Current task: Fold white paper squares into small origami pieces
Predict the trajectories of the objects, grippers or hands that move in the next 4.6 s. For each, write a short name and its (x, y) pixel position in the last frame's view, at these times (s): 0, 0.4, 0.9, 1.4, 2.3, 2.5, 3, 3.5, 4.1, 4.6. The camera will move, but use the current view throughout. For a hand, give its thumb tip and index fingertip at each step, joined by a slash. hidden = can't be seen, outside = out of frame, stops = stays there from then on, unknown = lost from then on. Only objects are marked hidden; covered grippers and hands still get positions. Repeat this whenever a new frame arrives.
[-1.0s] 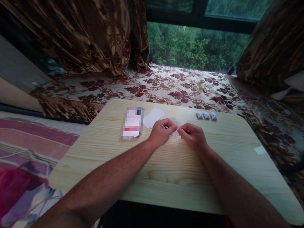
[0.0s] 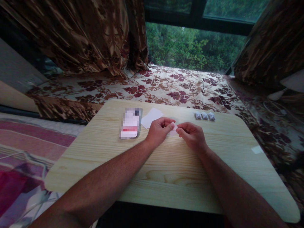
left hand: (175, 125)/(175, 123) (175, 125)/(175, 121) (177, 126)/(178, 124) (176, 129)/(178, 124) (177, 131)/(178, 124) (177, 131)/(178, 125) (178, 132)/(177, 127) (178, 130)/(177, 129) stops

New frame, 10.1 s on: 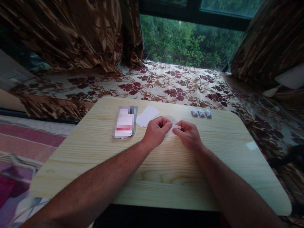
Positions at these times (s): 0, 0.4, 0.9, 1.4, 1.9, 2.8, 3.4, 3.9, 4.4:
small folded white paper: (173, 129) (173, 129) (173, 129) (172, 130) (172, 132) (174, 127) (173, 127) (177, 128) (172, 119)
right hand: (174, 130)/(175, 132) (173, 129)/(176, 131) (174, 129)/(176, 132) (173, 129)/(176, 133) (174, 129)/(176, 132) (172, 129)/(175, 132) (176, 124)/(176, 125) (178, 123)/(177, 124) (180, 121)/(184, 121)

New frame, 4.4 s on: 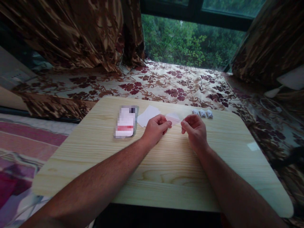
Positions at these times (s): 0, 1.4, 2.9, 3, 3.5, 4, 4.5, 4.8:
left hand: (172, 123)/(169, 126) (174, 126)/(174, 128) (175, 125)/(174, 126) (175, 124)/(174, 126) (175, 125)/(173, 128) (175, 124)/(173, 128) (175, 125)/(174, 128) (176, 128)/(174, 127)
right hand: (182, 121)/(186, 121) (177, 127)/(176, 127) (177, 129)/(173, 131) (176, 130)/(174, 131) (175, 125)/(177, 131) stops

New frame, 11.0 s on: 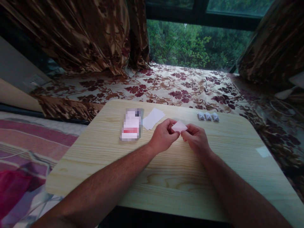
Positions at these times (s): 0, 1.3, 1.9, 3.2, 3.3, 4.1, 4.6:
small folded white paper: (179, 127) (178, 126) (178, 126) (177, 130) (176, 131) (176, 133) (175, 135)
left hand: (180, 134)/(179, 126) (179, 133)/(178, 126) (179, 132)/(178, 126) (177, 123)/(174, 128) (176, 123)/(174, 128) (177, 125)/(176, 128) (177, 126)/(178, 126)
right hand: (182, 133)/(182, 135) (182, 133)/(184, 136) (182, 133)/(184, 135) (180, 133)/(183, 137) (180, 132)/(182, 135) (181, 133)/(179, 129) (179, 134)/(177, 132)

